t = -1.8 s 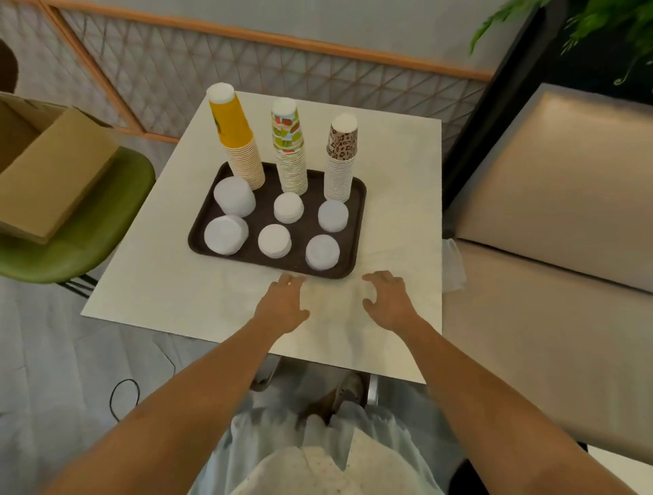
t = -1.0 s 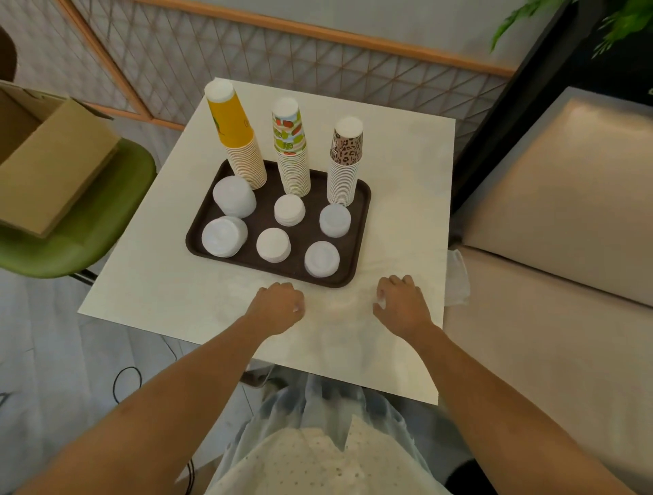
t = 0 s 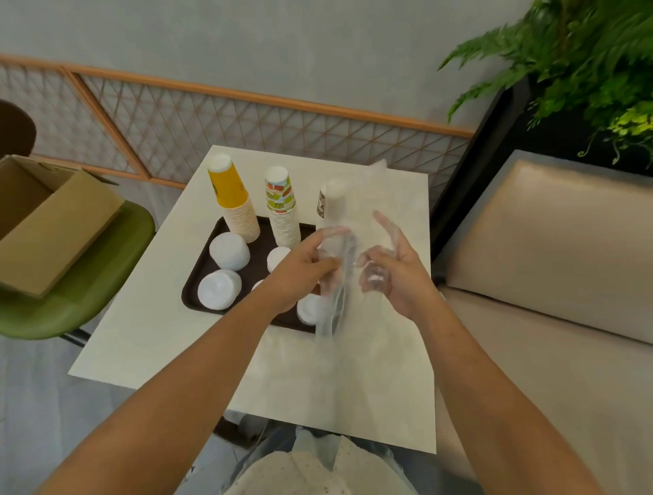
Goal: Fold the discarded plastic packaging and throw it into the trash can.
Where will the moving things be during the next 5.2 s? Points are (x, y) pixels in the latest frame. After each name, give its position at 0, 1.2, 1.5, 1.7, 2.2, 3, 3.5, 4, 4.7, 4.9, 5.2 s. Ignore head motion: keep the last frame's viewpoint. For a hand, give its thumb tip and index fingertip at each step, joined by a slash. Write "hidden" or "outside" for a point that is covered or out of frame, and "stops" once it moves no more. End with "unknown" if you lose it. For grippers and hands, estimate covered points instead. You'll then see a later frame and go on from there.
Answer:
clear plastic sleeve: (347, 276) (366, 259) (369, 254) (372, 260) (363, 265) (376, 251) (358, 268) (241, 377) outside outside (203, 464)
left hand: (339, 260)/(349, 233) (365, 223)/(359, 214) (359, 234)/(357, 219) (358, 239)/(363, 222) (363, 232)/(367, 243) (368, 207)/(378, 220) (334, 233)/(322, 247) (223, 336)/(212, 366) outside outside/(133, 485) (184, 475)/(186, 472)
right hand: (367, 250)/(370, 215) (381, 245)/(378, 219) (378, 251)/(375, 226) (389, 256)/(388, 216) (415, 262)/(381, 267) (409, 220)/(399, 216) (382, 235)/(377, 242) (285, 337)/(282, 359) (210, 492)/(208, 489) outside/(219, 472) (236, 455)/(233, 454)

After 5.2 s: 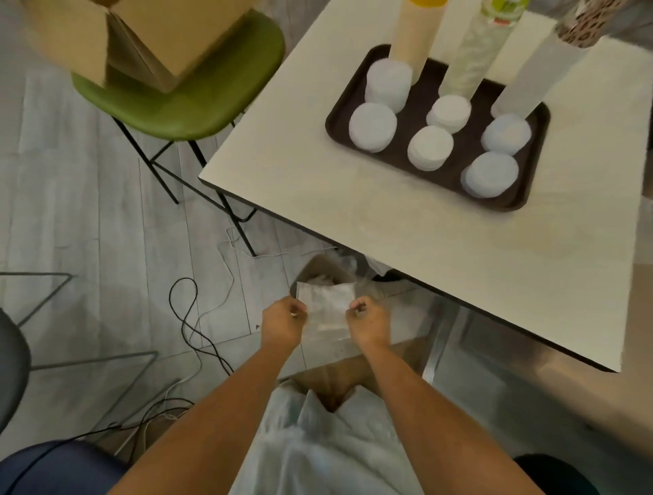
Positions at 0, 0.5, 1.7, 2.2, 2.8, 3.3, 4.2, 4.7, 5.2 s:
clear plastic sleeve: (326, 307) (323, 292) hidden hidden (332, 297) stops
crumpled clear plastic sleeve: hidden hidden (405, 245) (405, 245) (425, 228) (423, 214) (462, 144) (448, 144) (431, 148)
long clear plastic sleeve: (583, 230) (583, 230) (583, 230) (583, 230) (583, 230) (583, 230) (493, 209) (486, 205) (487, 211)
left hand: (300, 314)/(306, 311) (309, 303)/(306, 298) (402, 249)/(387, 202) (393, 233)/(393, 228) (434, 187)/(432, 178) (451, 167)/(460, 159) (571, 2)/outside outside/(523, 44) (523, 40)/(508, 62)
right hand: (352, 312)/(351, 310) (338, 303)/(337, 298) (472, 269)/(464, 251) (517, 266)/(513, 241) (496, 252)/(503, 228) (490, 230)/(494, 200) (598, 78)/(528, 100) (557, 100)/(547, 83) (582, 117)/(562, 111)

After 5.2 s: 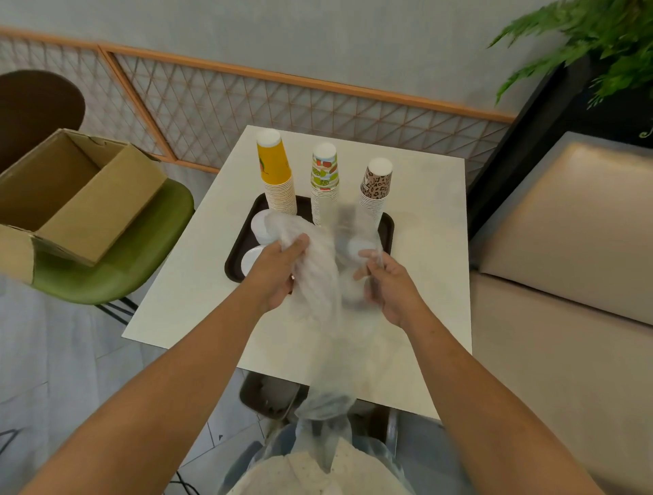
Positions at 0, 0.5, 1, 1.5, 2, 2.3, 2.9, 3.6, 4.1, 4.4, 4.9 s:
crumpled clear plastic sleeve: (311, 267) (306, 251) (364, 234) (388, 227) (397, 239) (399, 264) (420, 207) (399, 239) (393, 228) (392, 223) (389, 235)
long clear plastic sleeve: (352, 316) (380, 306) (425, 373) stops
left hand: (307, 237)/(310, 240) (305, 232)/(312, 236) (335, 185)/(371, 203) (408, 220)/(409, 201) (426, 251)/(421, 229) (417, 251)/(423, 228) (440, 210)/(450, 200) (458, 233)/(432, 212) (447, 229)/(442, 218) (435, 228)/(431, 220) (424, 233)/(426, 224)
right hand: (370, 261)/(359, 258) (394, 256)/(395, 250) (398, 226)/(390, 195) (421, 239)/(411, 230) (428, 265)/(425, 245) (434, 258)/(431, 229) (467, 223)/(475, 221) (463, 220)/(464, 215) (460, 203)/(463, 187) (447, 215)/(440, 202) (431, 235)/(422, 218)

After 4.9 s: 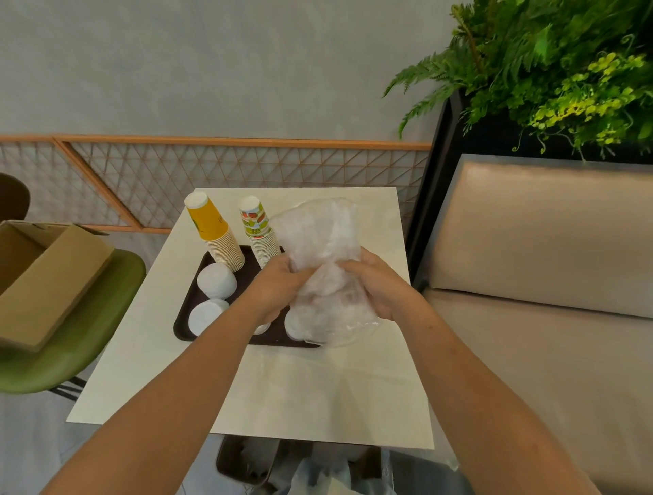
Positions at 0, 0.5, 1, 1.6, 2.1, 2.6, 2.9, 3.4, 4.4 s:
crumpled clear plastic sleeve: (326, 268) (333, 281) (316, 266) (316, 261) (315, 257) (319, 260) (316, 263) (315, 261) (323, 262)
left hand: (325, 265)/(330, 257) (308, 269)/(318, 255) (310, 255)/(311, 252) (318, 252)/(316, 247) (307, 218)/(307, 235) (299, 244)/(305, 244) (300, 241)/(306, 248) (299, 249)/(310, 249) (319, 266)/(324, 251)
right hand: (335, 265)/(327, 251) (349, 271)/(345, 270) (343, 262)/(324, 262) (318, 248)/(327, 250) (335, 224)/(339, 232) (336, 224)/(335, 241) (323, 217)/(333, 227) (328, 231)/(330, 252) (333, 240)/(328, 239)

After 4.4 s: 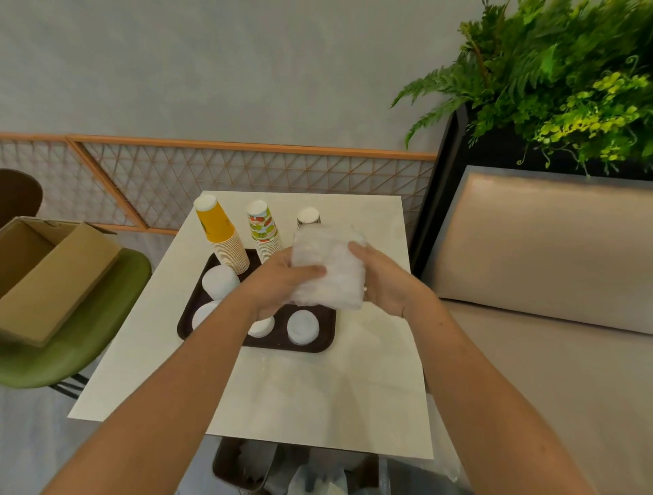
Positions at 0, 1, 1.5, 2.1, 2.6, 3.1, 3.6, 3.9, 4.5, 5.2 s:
crumpled clear plastic sleeve: (329, 267) (328, 285) (308, 281) (192, 360) (122, 474) (175, 483) (237, 456) (240, 452) (229, 460) hidden
left hand: (325, 271)/(330, 256) (318, 292)/(320, 285) (301, 284)/(304, 273) (156, 370)/(159, 355) (80, 493)/(75, 480) outside/(146, 488) (217, 464)/(221, 460) (238, 470)/(232, 461) (213, 473)/(207, 464) outside/(191, 470)
right hand: (340, 246)/(334, 245) (335, 278)/(334, 297) (312, 278)/(320, 290) (211, 362)/(225, 336) (147, 484)/(161, 449) (200, 484)/(199, 479) (249, 457)/(249, 451) (252, 456)/(253, 451) (239, 471)/(244, 447) (243, 487)/(242, 491)

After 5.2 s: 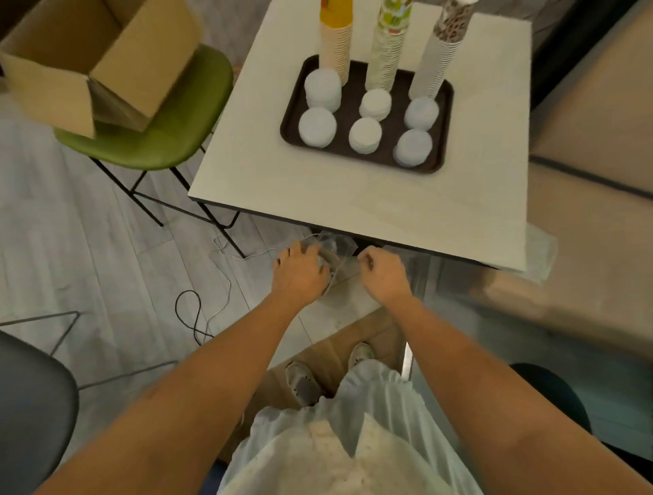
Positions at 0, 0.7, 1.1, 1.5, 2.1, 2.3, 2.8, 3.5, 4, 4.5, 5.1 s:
long clear plastic sleeve: (449, 219) (449, 219) (449, 219) (439, 198) (506, 37) outside (520, 1) outside outside outside outside
left hand: (326, 263)/(317, 245) (401, 202)/(390, 184) (393, 205)/(383, 189) (416, 162)/(418, 142) (511, 16)/outside (507, 7)/outside outside outside outside outside outside
right hand: (366, 261)/(363, 265) (470, 196)/(470, 178) (462, 212)/(460, 184) (463, 208)/(450, 199) (528, 46)/(515, 26) (558, 4)/outside outside outside outside outside outside

